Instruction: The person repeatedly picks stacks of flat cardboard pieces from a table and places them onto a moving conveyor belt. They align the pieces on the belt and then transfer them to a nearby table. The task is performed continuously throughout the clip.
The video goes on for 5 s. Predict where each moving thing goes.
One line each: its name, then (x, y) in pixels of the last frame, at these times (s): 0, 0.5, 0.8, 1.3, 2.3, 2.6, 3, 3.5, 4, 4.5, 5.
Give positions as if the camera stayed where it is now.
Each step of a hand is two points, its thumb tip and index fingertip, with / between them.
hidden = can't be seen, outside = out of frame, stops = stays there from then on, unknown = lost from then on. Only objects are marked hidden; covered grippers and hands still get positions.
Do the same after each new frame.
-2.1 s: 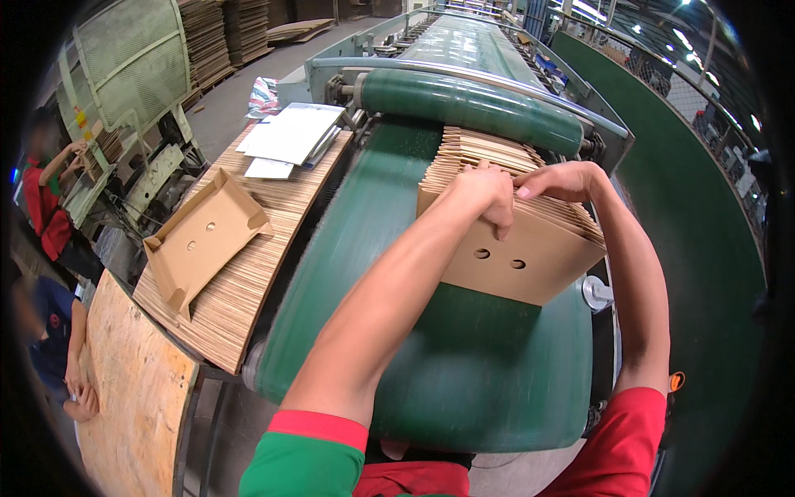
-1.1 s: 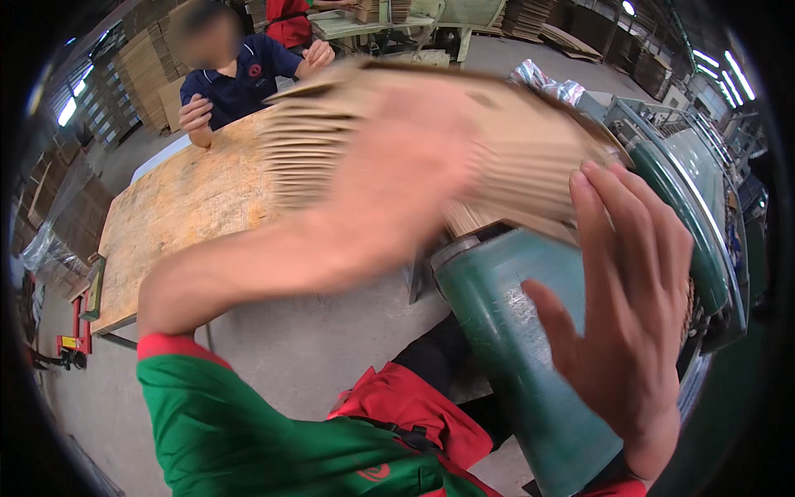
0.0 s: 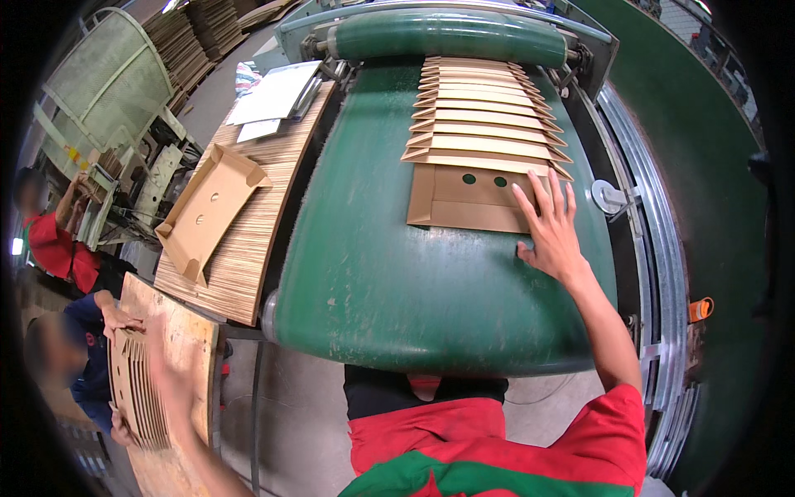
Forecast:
stack of folded cardboard trays: (484, 149) (486, 157) (489, 140) (483, 127) (483, 142) (484, 150) (482, 163) (478, 169) (482, 188) (465, 304) (503, 230)
left hand: (191, 353)/(162, 324) (436, 230)/(396, 170) (446, 154)/(417, 122) (463, 163)/(462, 135) (465, 195)/(475, 174) (466, 208)/(476, 187) (470, 222)/(476, 203) (470, 227)/(481, 194) (484, 245)/(488, 213) (471, 388)/(473, 356) (471, 262)/(453, 169)
right hand: (528, 245)/(519, 185) (559, 235)/(561, 200) (553, 179)/(567, 150) (528, 165)/(553, 137) (497, 162)/(504, 141) (490, 164)/(499, 148) (470, 142)/(492, 121) (463, 158)/(491, 135) (454, 145)/(476, 125) (431, 262)/(468, 228) (441, 164)/(437, 140)

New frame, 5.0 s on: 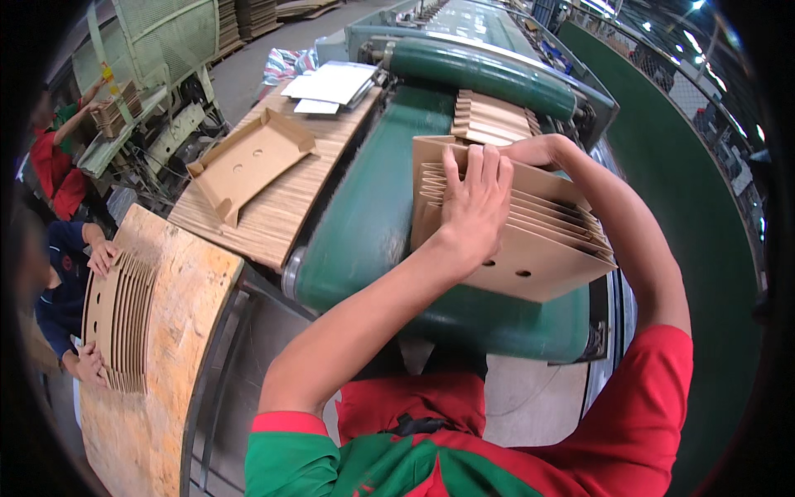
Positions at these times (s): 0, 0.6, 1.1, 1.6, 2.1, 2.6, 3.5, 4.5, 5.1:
stack of folded cardboard trays: (512, 224) (508, 205) (511, 217) (506, 224) (501, 226) (549, 204) (517, 232) (465, 254) (54, 314)
left hand: (493, 235)/(497, 164) (496, 239)/(488, 148) (500, 226)/(492, 132) (483, 213)/(468, 123) (434, 269)/(430, 155) (411, 202)/(414, 199) (389, 205)/(405, 198) (419, 267)/(386, 233) (43, 330)/(52, 325)
right hand: (481, 164)/(473, 152) (493, 156)/(495, 159) (518, 165)/(513, 173) (527, 241)/(525, 164) (527, 267)/(521, 180) (590, 259)/(597, 220) (626, 286)/(588, 231) (552, 252)/(543, 242) (83, 220)/(101, 219)

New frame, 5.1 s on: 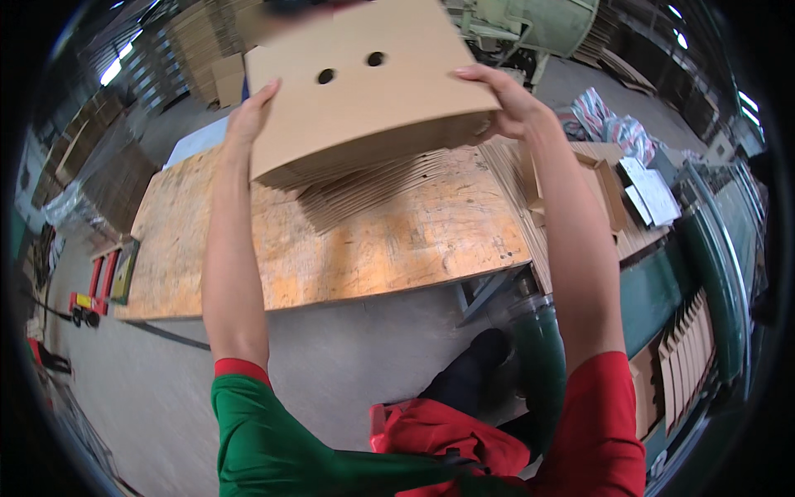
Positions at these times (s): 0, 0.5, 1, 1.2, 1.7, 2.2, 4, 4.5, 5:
stack of folded cardboard trays: (366, 97) (330, 123) (306, 117) (314, 106) (403, 60) stops
stack of folded cardboard trays: (673, 363) (673, 363) (673, 363) (673, 363) (654, 384) (659, 371) (638, 400) (640, 397) (642, 394)
left hand: (273, 78)/(282, 86) (258, 107)/(249, 112) (288, 98)/(277, 101) (320, 48)/(308, 37) (600, 410)/(649, 375) (630, 366)/(648, 363) (560, 399)/(598, 363) (567, 378)/(583, 351) (565, 381)/(577, 357)
right hand: (455, 74)/(450, 88) (415, 86)/(420, 96) (442, 192)/(451, 183) (585, 349)/(598, 340) (601, 439)/(640, 425) (635, 412)/(648, 409) (595, 457)/(617, 444) (628, 426)/(647, 411) unknown

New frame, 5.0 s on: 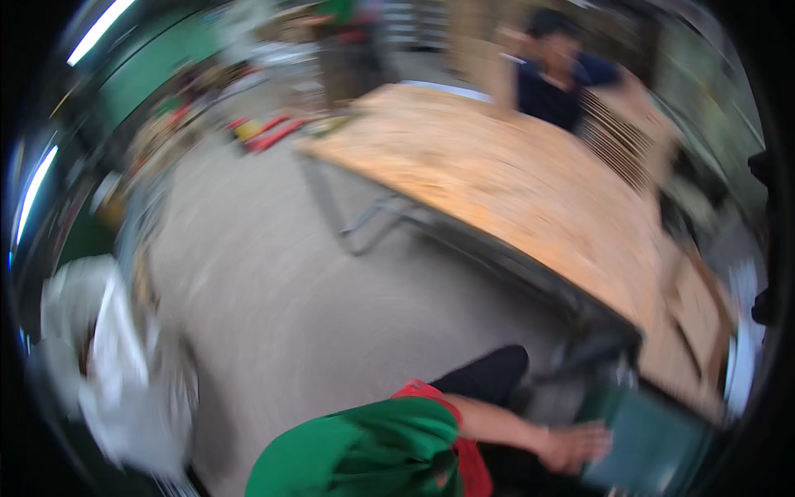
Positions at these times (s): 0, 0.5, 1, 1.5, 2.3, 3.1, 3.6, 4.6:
left hand: (575, 469)/(605, 451) outside unknown

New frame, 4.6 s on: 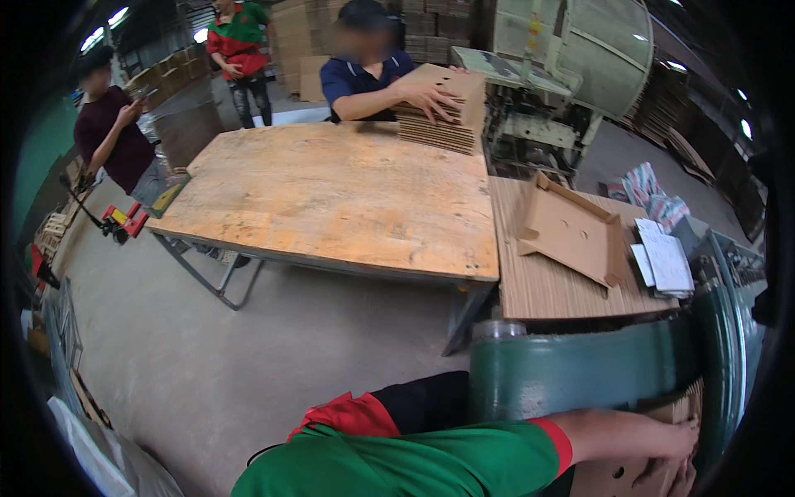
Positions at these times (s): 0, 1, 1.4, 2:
stack of folded cardboard trays: (634, 460) (547, 487) (501, 226) (343, 163)
left hand: (638, 474)/(661, 460) outside (486, 250)/(483, 199) (333, 191)/(336, 164)

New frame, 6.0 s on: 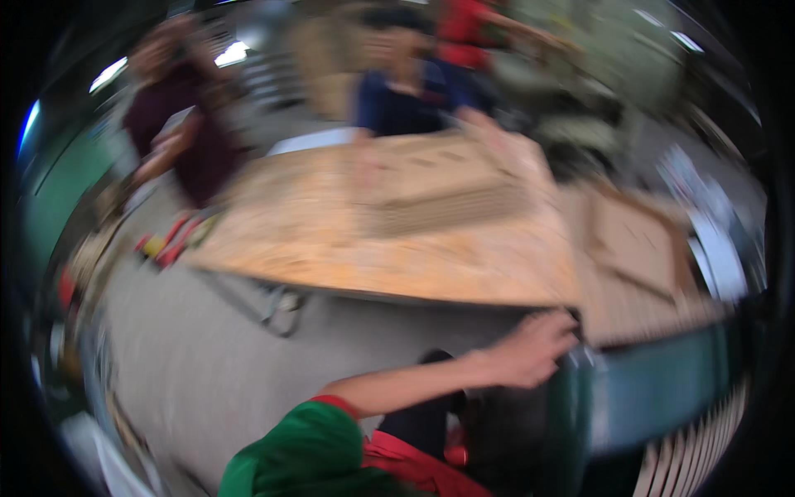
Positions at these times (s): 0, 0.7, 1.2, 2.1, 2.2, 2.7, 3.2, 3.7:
stack of folded cardboard trays: (689, 457) (680, 482) (669, 488) (657, 485) (656, 485) (653, 493) hidden (698, 457)
left hand: (549, 368)/(571, 338) outside/(665, 496) (616, 496)/(654, 485) outside outside outside unknown
right hand: outside outside outside (685, 455)/(671, 481) (681, 455)/(673, 479) unknown

